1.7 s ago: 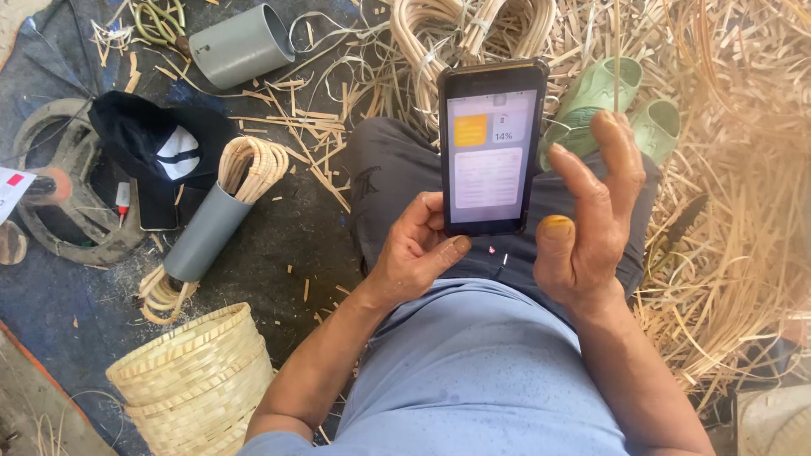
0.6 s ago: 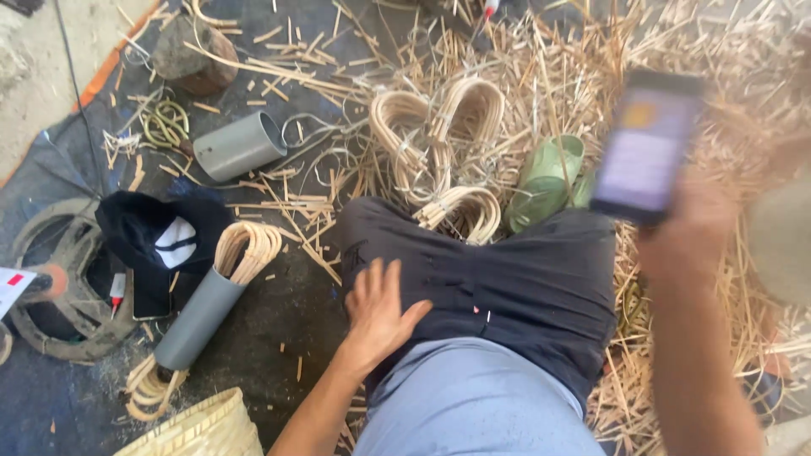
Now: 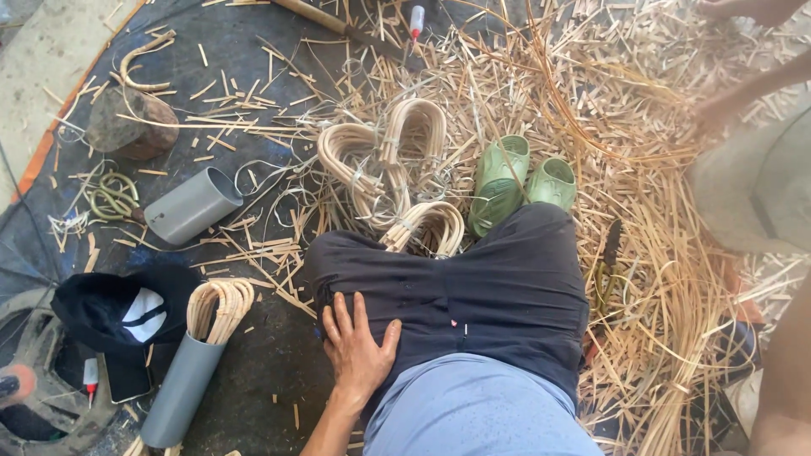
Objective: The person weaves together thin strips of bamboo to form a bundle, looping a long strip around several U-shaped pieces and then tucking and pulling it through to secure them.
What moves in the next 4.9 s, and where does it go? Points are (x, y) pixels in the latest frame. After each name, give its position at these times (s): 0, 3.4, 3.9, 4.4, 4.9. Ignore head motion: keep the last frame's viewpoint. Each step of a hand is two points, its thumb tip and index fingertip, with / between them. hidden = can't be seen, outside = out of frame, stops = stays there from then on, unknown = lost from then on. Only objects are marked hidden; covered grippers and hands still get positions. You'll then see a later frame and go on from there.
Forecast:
long thin bamboo strip: hidden hidden (572, 266) (576, 316) (527, 300)
left hand: (397, 325)/(356, 295) (403, 295)/(406, 284) (368, 250)/(371, 240) (446, 283)/(457, 271) (454, 307)/(457, 279)
right hand: (695, 201)/(695, 195) outside (575, 269)/(562, 264) (496, 300)/(486, 296) (489, 299)/(478, 298)

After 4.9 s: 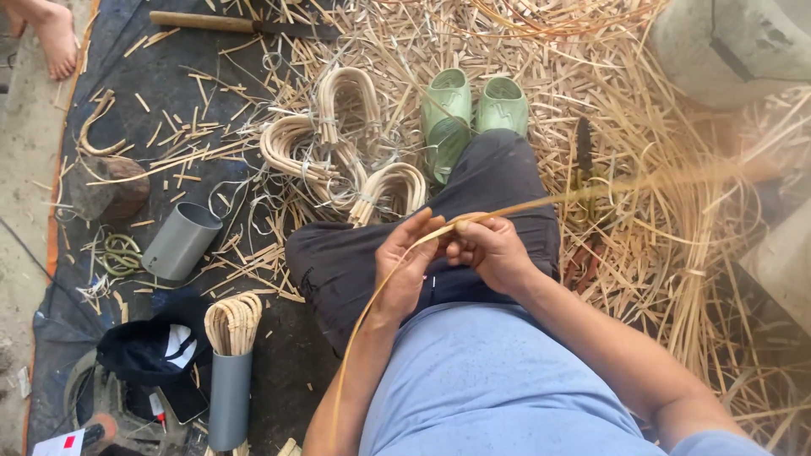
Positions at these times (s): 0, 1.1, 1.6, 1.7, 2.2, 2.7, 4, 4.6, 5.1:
long thin bamboo strip: (501, 212) (507, 212) (468, 204) (470, 204) (534, 236) (506, 241) (799, 173) hidden hidden
left hand: (431, 241)/(429, 215) (300, 222)/(308, 215) (275, 228)/(282, 220) (273, 228)/(281, 223) (308, 208)/(307, 202) (274, 188)/(288, 196) (373, 268)/(337, 247) (380, 270)/(343, 251) (383, 270)/(345, 252)
right hand: (467, 224)/(456, 226) (738, 184)/(745, 180) unknown

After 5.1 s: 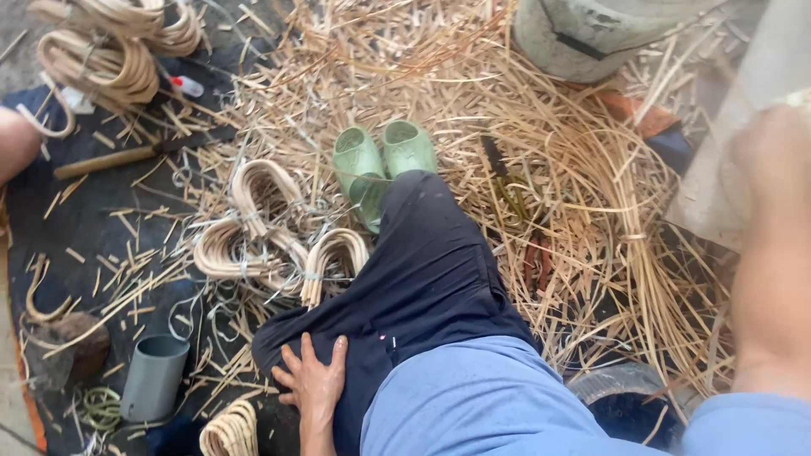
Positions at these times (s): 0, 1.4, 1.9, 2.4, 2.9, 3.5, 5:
long thin bamboo strip: hidden (421, 80) (379, 296) (366, 320) (305, 342) (378, 289) (391, 254)
left hand: (344, 340)/(304, 336) (347, 334)/(310, 332) (316, 308)/(322, 294) (290, 343)/(294, 329) outside (235, 337)/(230, 337) (317, 318)/(322, 301)
right hand: (725, 124)/(727, 125) (395, 133)/(393, 128) (397, 286)/(389, 278) (400, 313)/(395, 304) (521, 217)/(525, 205) (580, 217)/(583, 203) (445, 257)/(427, 246)

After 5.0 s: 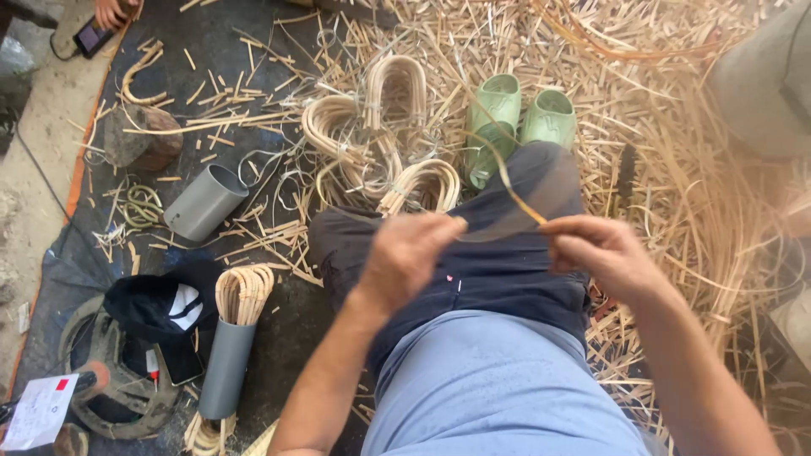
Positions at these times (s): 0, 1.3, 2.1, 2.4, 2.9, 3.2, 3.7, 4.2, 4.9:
long thin bamboo strip: (530, 213) (544, 236) (673, 169) (514, 160) (504, 165) (564, 159) (544, 159) (527, 159) (507, 154)
tied bundle of U-shaped bamboo pieces: (422, 184) (422, 184) (402, 160) (416, 170) (447, 192) (446, 189) (447, 200) (445, 204) (418, 207)
left hand: (433, 232)/(452, 219) (432, 266)/(435, 249) (392, 185)/(366, 174) (403, 202)/(368, 192) (465, 254)/(431, 212) (453, 234)/(445, 205) (447, 239)/(448, 224) (443, 239)/(448, 227) (431, 241)/(429, 219)
right hand: (569, 245)/(551, 226) (693, 210)/(687, 208) (667, 224)/(668, 223) (520, 184)/(525, 190) (479, 207)/(474, 194) (484, 218)/(477, 206) (489, 216)/(481, 209) (485, 220)/(477, 213) (465, 229)/(461, 223)

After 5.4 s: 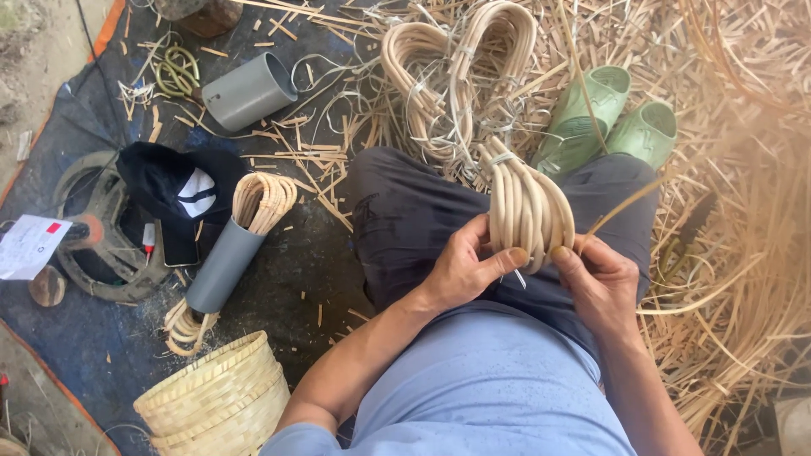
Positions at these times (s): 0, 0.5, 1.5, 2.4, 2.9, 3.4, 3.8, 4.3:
long thin bamboo strip: (623, 205) (687, 240) (595, 106) (633, 170) (629, 180) (641, 200) (628, 179) (623, 172)
tied bundle of U-shaped bamboo pieces: (527, 209) (583, 158) (552, 152) stops
tied bundle of U-shaped bamboo pieces: (450, 129) (446, 130) (476, 168) (500, 166) (485, 171) (491, 177) (494, 183) (496, 188)
left hand: (520, 258)/(521, 225) (483, 175)/(472, 151) (446, 189)/(458, 179) (478, 192)/(476, 169) (485, 201)/(487, 182) (485, 210)/(487, 194) (491, 219)/(491, 207) (498, 226)/(494, 213)
right hand: (556, 253)/(553, 238) (604, 217)/(606, 216) (493, 210)/(498, 185) (511, 201)/(512, 178) (504, 212)/(515, 200) (496, 224)/(514, 219) (500, 233)/(517, 229) (504, 240)/(517, 234)

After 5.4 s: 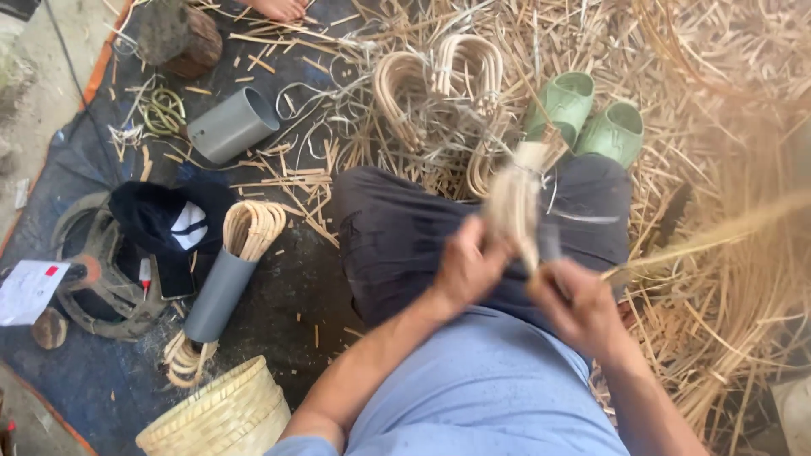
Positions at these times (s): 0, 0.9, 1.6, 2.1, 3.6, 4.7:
long thin bamboo strip: (678, 250) (694, 230) (530, 275) (553, 238) (541, 252) (532, 265)
tied bundle of U-shaped bamboo pieces: (517, 203) (434, 138) stops
single U-shaped bamboo piece: hidden (502, 219) (494, 246) (490, 267) (501, 261) (514, 268)
left hand: (510, 237)/(491, 228) (490, 214)/(482, 188) (501, 230)/(507, 231) (481, 226)/(485, 221) (495, 258)/(495, 248) (511, 268)/(511, 253)
right hand: (527, 297)/(533, 291) (608, 241)/(606, 224) (536, 307)/(543, 306) (561, 257)/(561, 249) (559, 266)/(553, 251) (554, 281)/(535, 261)

